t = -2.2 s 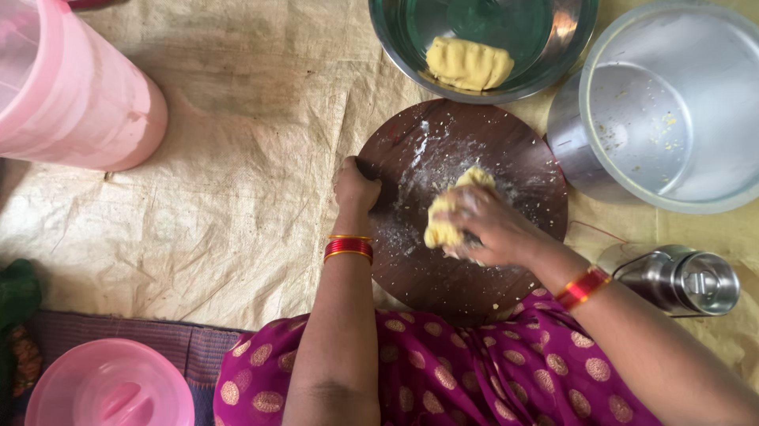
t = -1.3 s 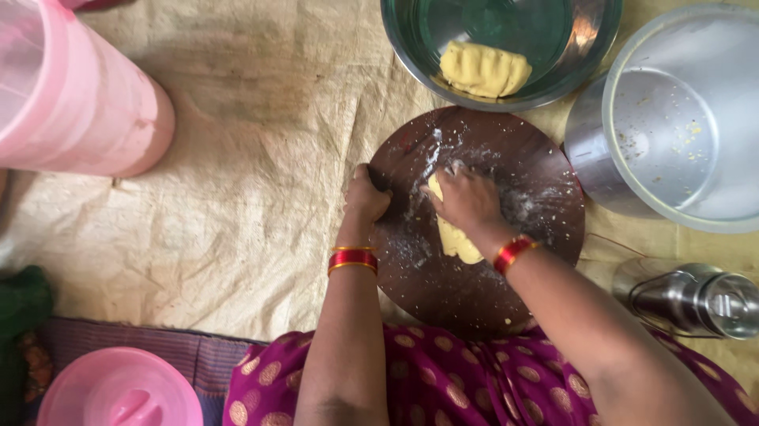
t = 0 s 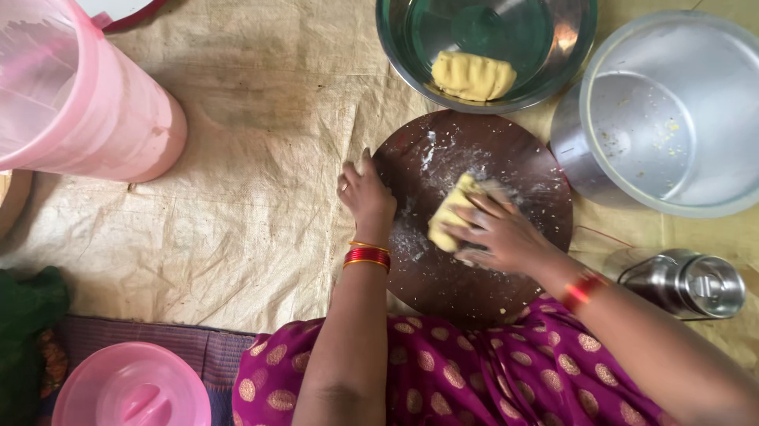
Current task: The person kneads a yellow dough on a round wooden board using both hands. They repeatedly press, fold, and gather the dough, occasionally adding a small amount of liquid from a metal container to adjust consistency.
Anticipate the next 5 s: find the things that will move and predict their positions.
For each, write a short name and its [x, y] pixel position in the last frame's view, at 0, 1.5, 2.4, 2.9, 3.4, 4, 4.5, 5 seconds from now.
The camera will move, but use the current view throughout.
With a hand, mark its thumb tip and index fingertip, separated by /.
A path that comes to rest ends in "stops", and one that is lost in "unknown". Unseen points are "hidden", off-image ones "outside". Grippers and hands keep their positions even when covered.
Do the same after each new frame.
yellow dough lump: [457, 214] [462, 215] [475, 218] [440, 199] [448, 205] [454, 221] [427, 211] [476, 237]
left hand: [382, 196]/[364, 151] [410, 195]/[365, 155] [407, 185]/[361, 150] [407, 190]/[364, 161] [405, 188]/[364, 160] [406, 190]/[364, 163] [391, 182]/[363, 161] [392, 179]/[359, 156]
right hand: [461, 257]/[447, 225] [452, 246]/[448, 207] [502, 216]/[505, 222] [432, 217]/[450, 175] [467, 237]/[472, 200] [435, 244]/[458, 192] [400, 197]/[418, 179] [503, 274]/[501, 271]

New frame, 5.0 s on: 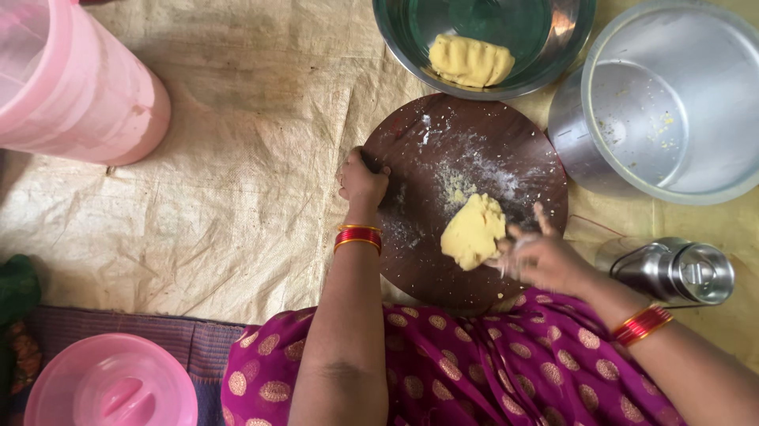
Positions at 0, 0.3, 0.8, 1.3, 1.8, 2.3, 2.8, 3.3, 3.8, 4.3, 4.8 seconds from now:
yellow dough lump: [473, 231] [472, 228] [462, 206] [494, 217] [486, 216] [486, 216] [486, 216] [486, 216] [486, 216] [482, 219] [463, 189]
right hand: [499, 269]/[497, 265] [447, 254]/[477, 197] [434, 182]/[457, 185] [504, 261]/[486, 237] [492, 178]/[509, 172] [485, 166]/[499, 160] [516, 175]/[512, 180] [504, 295]/[502, 283] [507, 241]/[491, 209] [497, 230]/[495, 202] [439, 207]/[460, 174]

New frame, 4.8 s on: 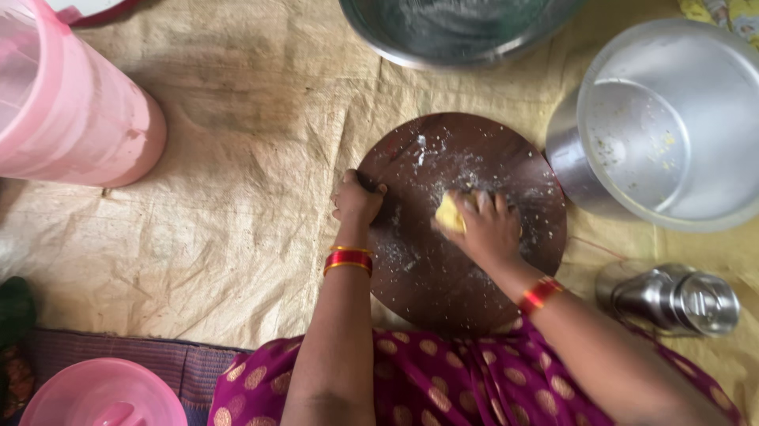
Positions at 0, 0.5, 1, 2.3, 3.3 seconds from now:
yellow dough lump: [458, 213] [456, 202] [449, 259] [455, 222] [436, 208]
left hand: [386, 189]/[356, 175] [381, 189]/[352, 179] [371, 190]/[354, 189] [356, 186]/[353, 188] [359, 187]/[352, 185]
right hand: [436, 227]/[457, 193] [431, 227]/[463, 183] [452, 287]/[432, 238] [460, 257]/[444, 209] [409, 211]/[430, 195]

